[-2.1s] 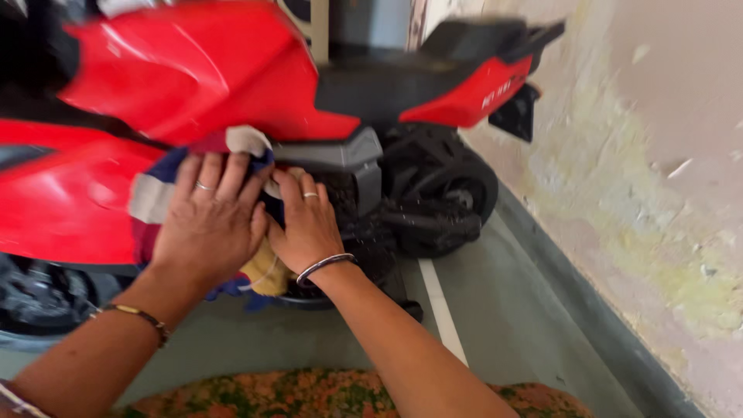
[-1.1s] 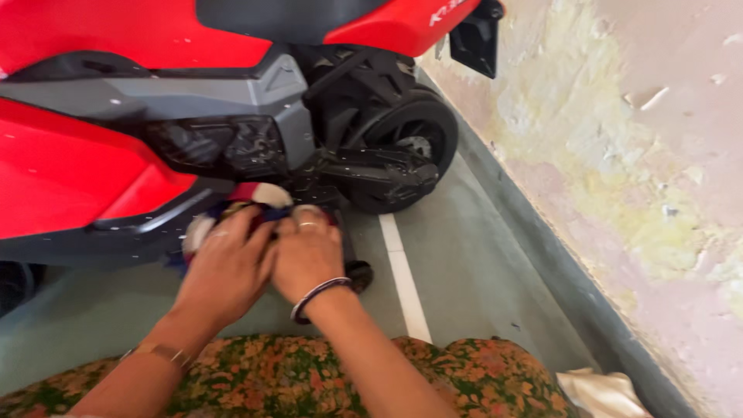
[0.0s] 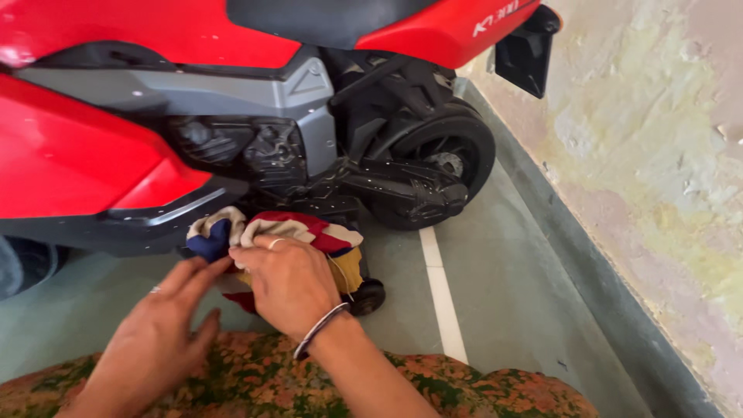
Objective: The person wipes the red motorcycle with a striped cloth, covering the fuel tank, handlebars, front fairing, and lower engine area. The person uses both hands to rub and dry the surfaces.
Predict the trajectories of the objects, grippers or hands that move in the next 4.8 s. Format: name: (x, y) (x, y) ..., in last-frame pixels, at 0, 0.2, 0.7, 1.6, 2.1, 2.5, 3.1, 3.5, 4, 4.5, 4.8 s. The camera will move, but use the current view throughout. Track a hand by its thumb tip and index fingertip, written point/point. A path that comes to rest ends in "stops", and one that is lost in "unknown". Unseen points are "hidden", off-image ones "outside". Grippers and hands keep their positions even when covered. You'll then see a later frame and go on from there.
striped cloth: (279, 253) (256, 262) (234, 263) (246, 301) (186, 299) (246, 294) (259, 277) (287, 269) (315, 274) (339, 278) (331, 281)
left hand: (222, 317)/(227, 254) (168, 293)/(176, 250) (141, 283)/(145, 251) (102, 254)/(169, 272) (65, 260)/(161, 277) (78, 257)/(158, 272) (217, 256)/(221, 229) (295, 259)/(296, 220) (309, 237)/(314, 221) (331, 274)/(340, 217) (327, 291)/(337, 220)
right hand: (246, 265)/(232, 250) (261, 262)/(292, 211) (209, 292)/(226, 262) (269, 302)/(243, 273) (144, 307)/(101, 288) (278, 308)/(217, 278) (220, 283)/(248, 233) (295, 251)/(302, 215) (348, 228)/(359, 246) (355, 211)/(335, 219) (351, 222)/(338, 250)

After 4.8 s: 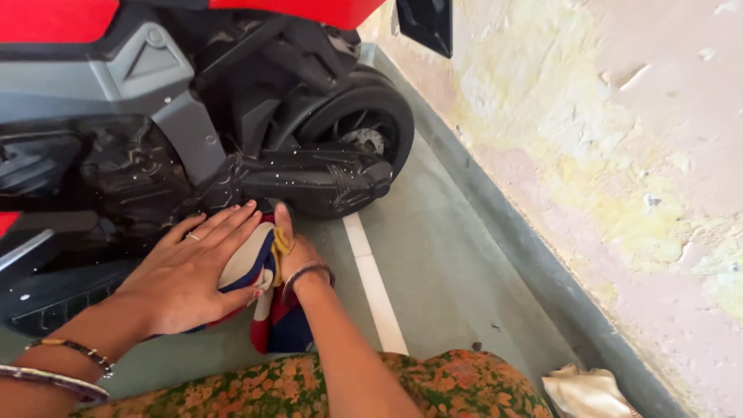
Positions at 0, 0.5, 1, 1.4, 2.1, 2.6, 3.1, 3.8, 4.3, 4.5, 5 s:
striped cloth: (267, 276) (264, 269) (286, 266) (270, 301) (291, 305) (295, 298) (294, 301) (285, 301) (284, 292) (304, 274) (384, 266)
left hand: (259, 290)/(260, 208) (263, 304)/(257, 212) (267, 272)/(267, 206) (262, 251)/(266, 206) (278, 279)/(278, 220) (270, 272)/(270, 215) (280, 264)/(279, 210) (268, 267)/(267, 212) (266, 260)/(262, 208) (266, 261)/(261, 211) (283, 316)/(280, 293)
right hand: (282, 207)/(276, 239) (256, 206)/(292, 215) (301, 205)/(277, 224) (267, 291)/(302, 220) (278, 283)/(269, 273) (271, 263)/(300, 223) (284, 272)/(276, 257) (261, 301)/(301, 238) (308, 255)/(328, 251) (335, 240)/(344, 260) (370, 233)/(383, 220)

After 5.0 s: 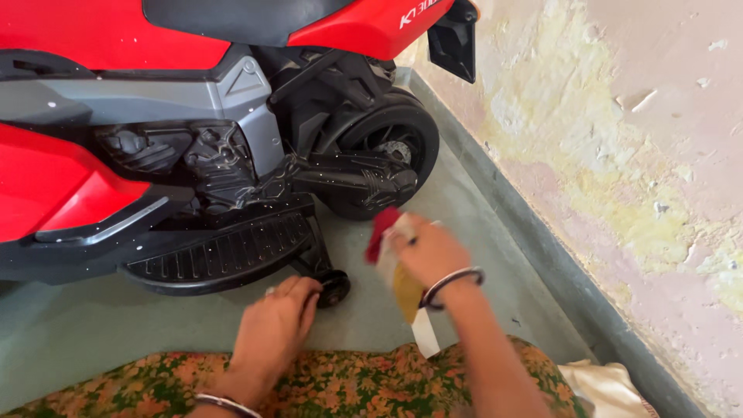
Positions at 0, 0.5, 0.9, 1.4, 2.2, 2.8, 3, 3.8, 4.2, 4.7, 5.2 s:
striped cloth: (401, 265) (342, 302) (342, 290) (334, 301) (349, 285) (325, 290) (333, 288) (344, 264) (320, 268) (328, 260) (319, 268)
left hand: (311, 303)/(309, 284) (316, 298)/(304, 287) (314, 306)/(303, 289) (313, 298)/(304, 287) (295, 305)/(290, 294) (296, 291)/(301, 285) (294, 292)/(299, 282) (325, 303)/(320, 285) (291, 259)/(310, 270) (319, 256)/(307, 255) (296, 285)/(285, 307)
right hand: (389, 234)/(400, 225) (345, 257)/(345, 269) (348, 267)/(353, 238) (335, 255)/(347, 258) (338, 255)/(354, 235) (334, 246)/(344, 252) (350, 243)/(351, 255) (376, 210)/(365, 219) (305, 260)/(318, 251) (320, 256)/(317, 262) (310, 268)/(343, 252)

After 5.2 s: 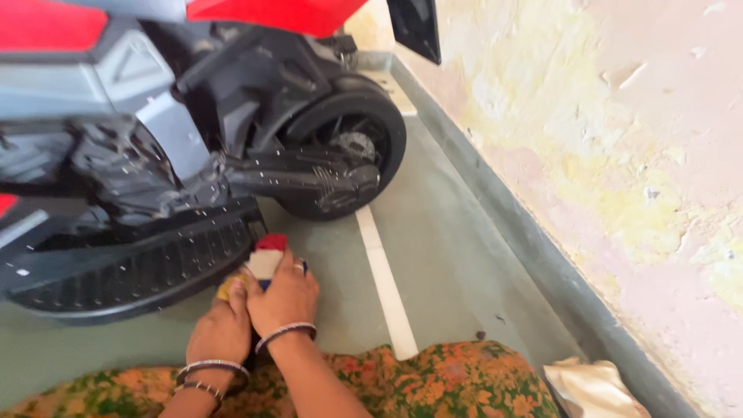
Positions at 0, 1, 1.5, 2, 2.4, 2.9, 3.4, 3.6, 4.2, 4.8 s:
striped cloth: (262, 267) (226, 225) (157, 237) (141, 284) (140, 289) (130, 290) (131, 291) (132, 293) (132, 288) (169, 280)
left hand: (238, 286)/(229, 309) (203, 283)/(145, 164) (69, 273)/(19, 200) (93, 288)/(56, 235) (107, 283)/(82, 247) (100, 291)/(64, 247) (93, 296)/(71, 250) (91, 295)/(68, 248) (88, 298)/(56, 246) (77, 300)/(58, 249)
right hand: (246, 268)/(285, 249) (186, 222)/(201, 202) (109, 234)/(125, 214) (104, 245)/(116, 219) (103, 250)/(115, 224) (95, 255)/(109, 227) (93, 254)/(107, 227) (94, 256)/(107, 227) (72, 259)/(113, 222) (95, 252)/(156, 216)

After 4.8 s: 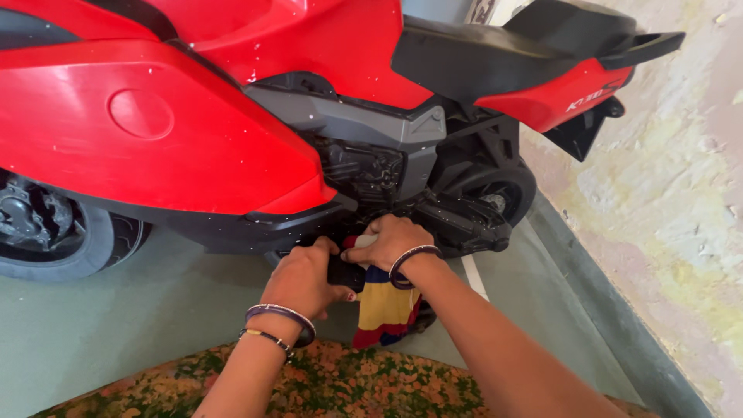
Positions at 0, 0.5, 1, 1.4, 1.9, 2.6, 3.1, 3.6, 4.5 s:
striped cloth: (383, 293) (381, 293) (383, 291) (385, 295) (377, 291) (344, 284) (356, 296) (355, 283) (343, 290)
left hand: (352, 297)/(332, 253) (352, 299)/(332, 257) (352, 298)/(333, 257) (352, 298)/(331, 258) (346, 297)/(329, 255) (282, 259)/(288, 245) (284, 256)/(289, 251) (290, 255)/(283, 255) (300, 251)/(288, 260)
right hand: (346, 260)/(371, 238) (341, 255)/(373, 237) (341, 256)/(377, 241) (336, 254)/(371, 243) (338, 248)/(365, 231) (331, 288)/(332, 259) (357, 285)/(375, 255) (361, 250)/(388, 239) (345, 262)/(361, 237)

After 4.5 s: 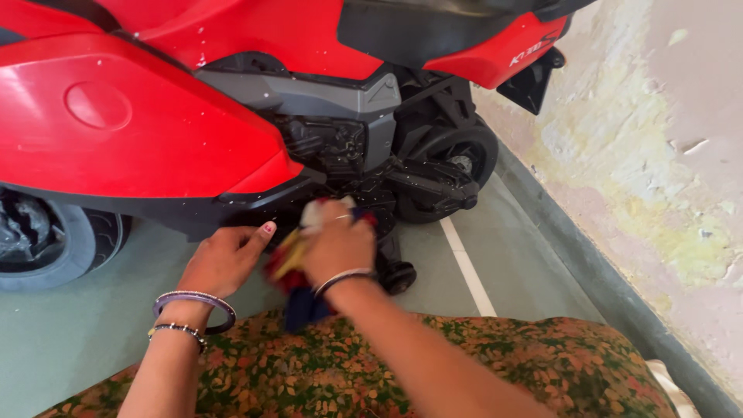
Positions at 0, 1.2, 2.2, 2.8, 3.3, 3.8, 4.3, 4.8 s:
striped cloth: (316, 258) (340, 171) (372, 77) (385, 52) (350, 68) (360, 65) (351, 51) (347, 75)
left hand: (269, 226)/(262, 238) (368, 66)/(314, 44) (324, 2)/outside outside outside outside outside outside
right hand: (314, 232)/(327, 207) (377, 48)/(392, 36) outside (369, 13)/outside (331, 2)/(337, 20) (340, 14)/(337, 10) outside outside/(304, 31)

